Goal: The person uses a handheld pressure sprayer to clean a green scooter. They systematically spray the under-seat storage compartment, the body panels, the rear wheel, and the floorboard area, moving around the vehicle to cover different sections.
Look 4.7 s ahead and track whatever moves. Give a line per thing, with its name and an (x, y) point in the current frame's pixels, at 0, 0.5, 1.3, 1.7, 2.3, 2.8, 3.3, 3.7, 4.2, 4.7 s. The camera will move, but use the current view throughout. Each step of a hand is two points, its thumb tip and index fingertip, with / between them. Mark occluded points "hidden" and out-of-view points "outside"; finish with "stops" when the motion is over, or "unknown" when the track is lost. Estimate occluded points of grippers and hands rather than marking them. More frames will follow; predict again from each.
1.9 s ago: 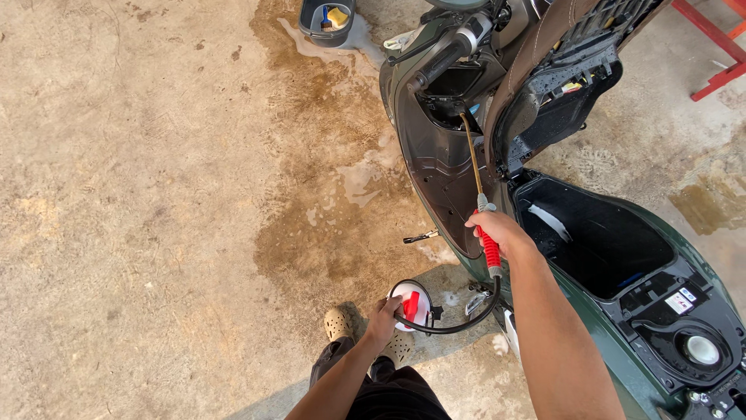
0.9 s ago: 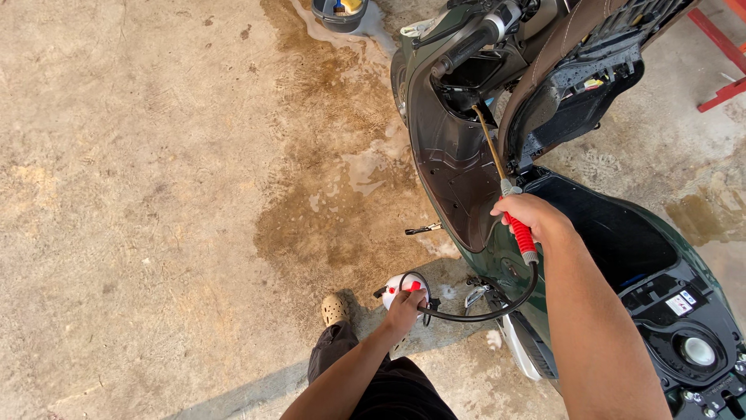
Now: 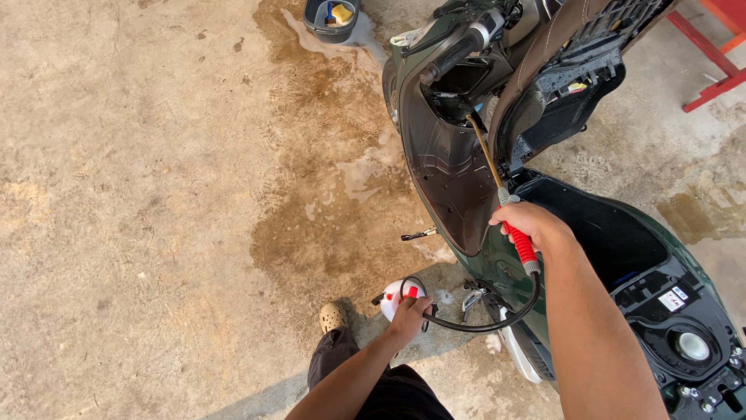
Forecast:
brass spray wand with red grip: (502, 192) (496, 176) (483, 162) (471, 164) (460, 167) (470, 199) (473, 215) (468, 214) (454, 225) (448, 262)
black sprayer hose: (464, 328) (446, 307) (429, 282) (421, 283) (415, 292) (416, 297) (416, 296) (411, 282) (410, 279) (393, 300)
left hand: (426, 296)/(423, 318) (411, 289)/(408, 309) (391, 277)/(392, 293) (386, 281)/(386, 298) (384, 286)/(385, 303) (378, 284)/(380, 299) (378, 285)/(376, 304) (376, 286)/(375, 305) (377, 287)/(368, 305) (382, 298)/(377, 301)
right hand: (490, 220)/(495, 222) (482, 200)/(485, 201) (468, 185)/(473, 187) (458, 186)/(462, 188) (447, 191)/(453, 194) (458, 220)/(464, 225) (461, 236)/(462, 239) (454, 230)/(457, 233) (443, 237)/(444, 244) (439, 271)/(434, 281)

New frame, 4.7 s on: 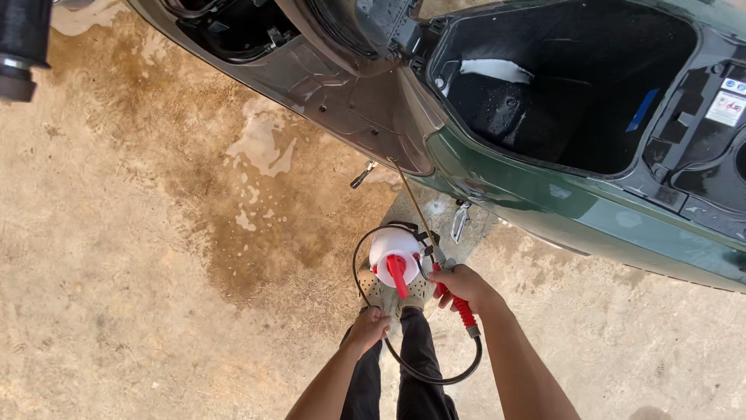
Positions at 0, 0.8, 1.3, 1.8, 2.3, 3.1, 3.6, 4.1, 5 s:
white pressure sprayer tank with red pump handle: (395, 257) (399, 259) (408, 258) (401, 246) (401, 235) (403, 241) (397, 244) (381, 262) (432, 351)
brass spray wand with red grip: (437, 251) (438, 305) (437, 300) (430, 286) (425, 274) (429, 277) (430, 285) (430, 303) hidden
black sprayer hose: (402, 363) (423, 333) (423, 333) (423, 333) (423, 333) (423, 333) (423, 333) (423, 333) hidden
left hand: (393, 315)/(391, 316) (411, 294)/(401, 289) (413, 294)/(404, 289) (406, 284)/(397, 278) (405, 278)/(397, 273) (406, 288)/(397, 280) (394, 273)/(391, 267) (364, 274)/(365, 266) (447, 362)/(445, 350)
right hand: (432, 274)/(434, 285) (431, 326)/(435, 337) (432, 327)/(436, 326) (425, 314)/(431, 313) (424, 306)/(427, 312) (428, 308)/(431, 311) (430, 313)/(431, 319) (429, 336)/(434, 344) unknown

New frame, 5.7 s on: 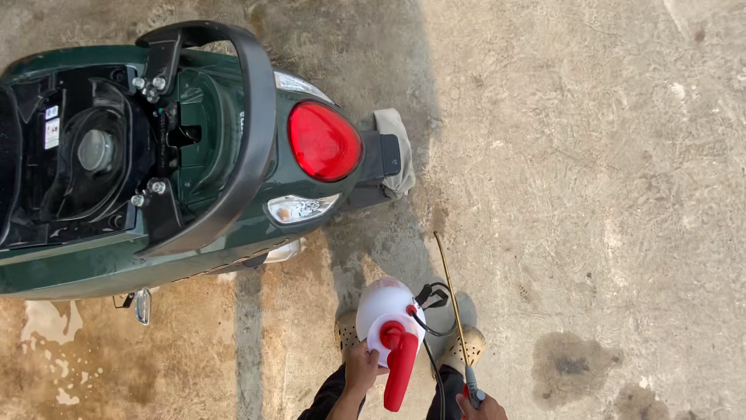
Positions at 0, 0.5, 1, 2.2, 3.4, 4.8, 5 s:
white pressure sprayer tank with red pump handle: (389, 321) (399, 300) (400, 294) (373, 277) (379, 284) (394, 294) (420, 319)
brass spray wand with red grip: (460, 333) (456, 305) (467, 295) (451, 241) (429, 252) (414, 256) (403, 255)
black sprayer hose: (437, 373) (454, 304) (460, 312) (460, 312) (460, 312) (457, 298) (469, 299)
left hand: (377, 349)/(380, 346) (394, 322)/(391, 320) (421, 311)/(401, 298) (397, 272)/(390, 279) (410, 284)/(401, 292) (414, 308)/(415, 308) (431, 330)/(433, 326)
right hand: (456, 387)/(464, 394) (489, 356)/(497, 357) (493, 340)/(505, 344) (499, 280)/(511, 281) (471, 287)/(482, 287) (451, 281)/(467, 281) (430, 278)/(448, 277)

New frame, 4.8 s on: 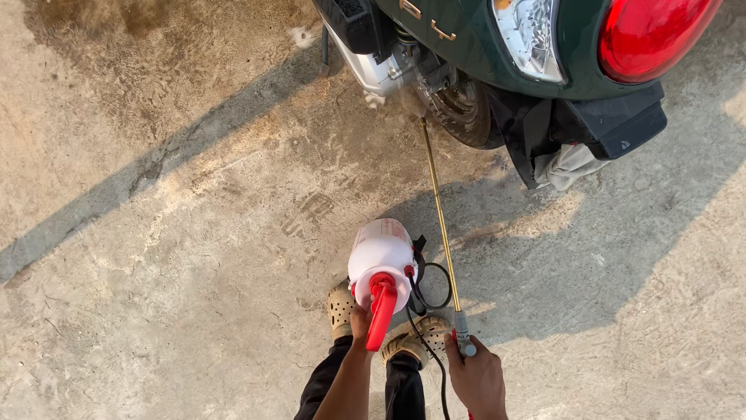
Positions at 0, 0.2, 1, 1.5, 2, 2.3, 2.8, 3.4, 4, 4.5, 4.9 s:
white pressure sprayer tank with red pump handle: (382, 268) (371, 309) (339, 384) outside stops
brass spray wand with red grip: (452, 278) (453, 266) (552, 408) outside outside outside outside outside outside outside outside
black sprayer hose: (434, 356) (436, 368) outside outside outside outside outside outside outside outside outside
left hand: (380, 298)/(380, 298) (368, 329)/(371, 329) (396, 406)/(405, 387) outside outside outside outside outside outside unknown
right hand: (449, 339)/(457, 357) (445, 315)/(455, 335) outside outside outside outside outside outside outside outside outside

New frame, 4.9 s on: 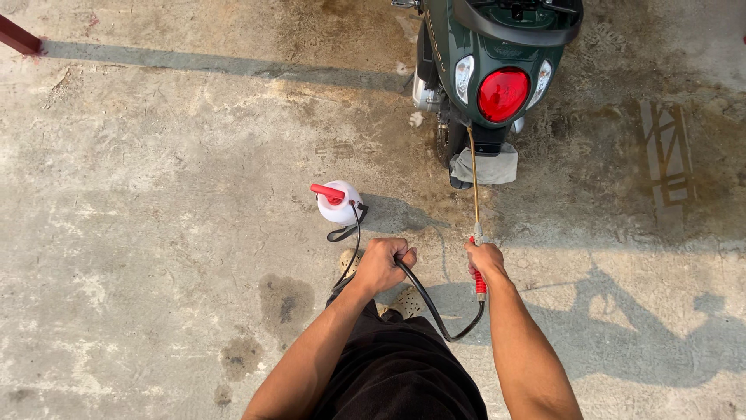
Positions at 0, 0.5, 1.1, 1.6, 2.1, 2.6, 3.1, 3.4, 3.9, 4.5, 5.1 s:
brass spray wand with red grip: (477, 219) (475, 216) (478, 215) (470, 228) (476, 235) (479, 239) (486, 247) (504, 246) (498, 245) (547, 243) (589, 224)
black sprayer hose: (420, 288) (420, 294) (420, 294) (421, 302) (416, 304) (409, 302) (412, 302) (432, 307) (447, 305) (422, 265) (556, 262)
left hand: (413, 251)/(396, 263) (414, 257)/(398, 269) (413, 258)/(397, 272) (416, 262)/(399, 274) (416, 262)/(397, 273) (411, 262)/(393, 271) (411, 262)/(394, 271) (430, 267)/(413, 275) (450, 263)/(430, 273) (400, 220)/(383, 227) (558, 203)/(544, 227)
right hand: (465, 243)/(469, 257) (465, 241)/(469, 253) (463, 238)/(467, 249) (457, 249)/(460, 262) (463, 254)/(464, 266) (466, 260)/(467, 276) (471, 265)/(474, 278) (489, 266)/(491, 280) (489, 269)/(492, 286) (528, 263)/(529, 281) (592, 251)/(603, 270)

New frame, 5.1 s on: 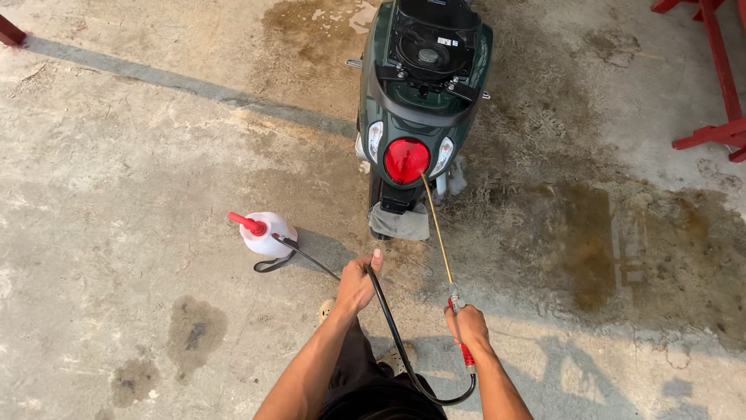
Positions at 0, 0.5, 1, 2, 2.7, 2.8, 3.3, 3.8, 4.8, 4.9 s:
brass spray wand with red grip: (450, 280) (463, 276) (479, 278) (485, 279) (503, 261) (501, 263) (498, 275) (499, 285) (421, 292) (404, 292)
black sprayer hose: (387, 313) (397, 326) (401, 349) (426, 366) (422, 368) (421, 366) (416, 361) (418, 364) (312, 285) (306, 283)
left hand: (386, 257)/(377, 277) (393, 266)/(383, 288) (383, 296)/(374, 320) (404, 307)/(396, 329) (408, 318)/(396, 335) (409, 316)/(396, 334) (404, 314)/(391, 332) (407, 319)/(395, 337) (303, 237)/(294, 248) (301, 234)/(293, 244)
right hand: (446, 307)/(454, 326) (462, 305)/(472, 323) (478, 307)/(491, 326) (487, 308)/(499, 326) (499, 290)/(508, 305) (499, 292)/(507, 306) (495, 300)/(503, 312) (496, 307)/(502, 317) (402, 320)/(405, 339) (387, 316)/(390, 334)

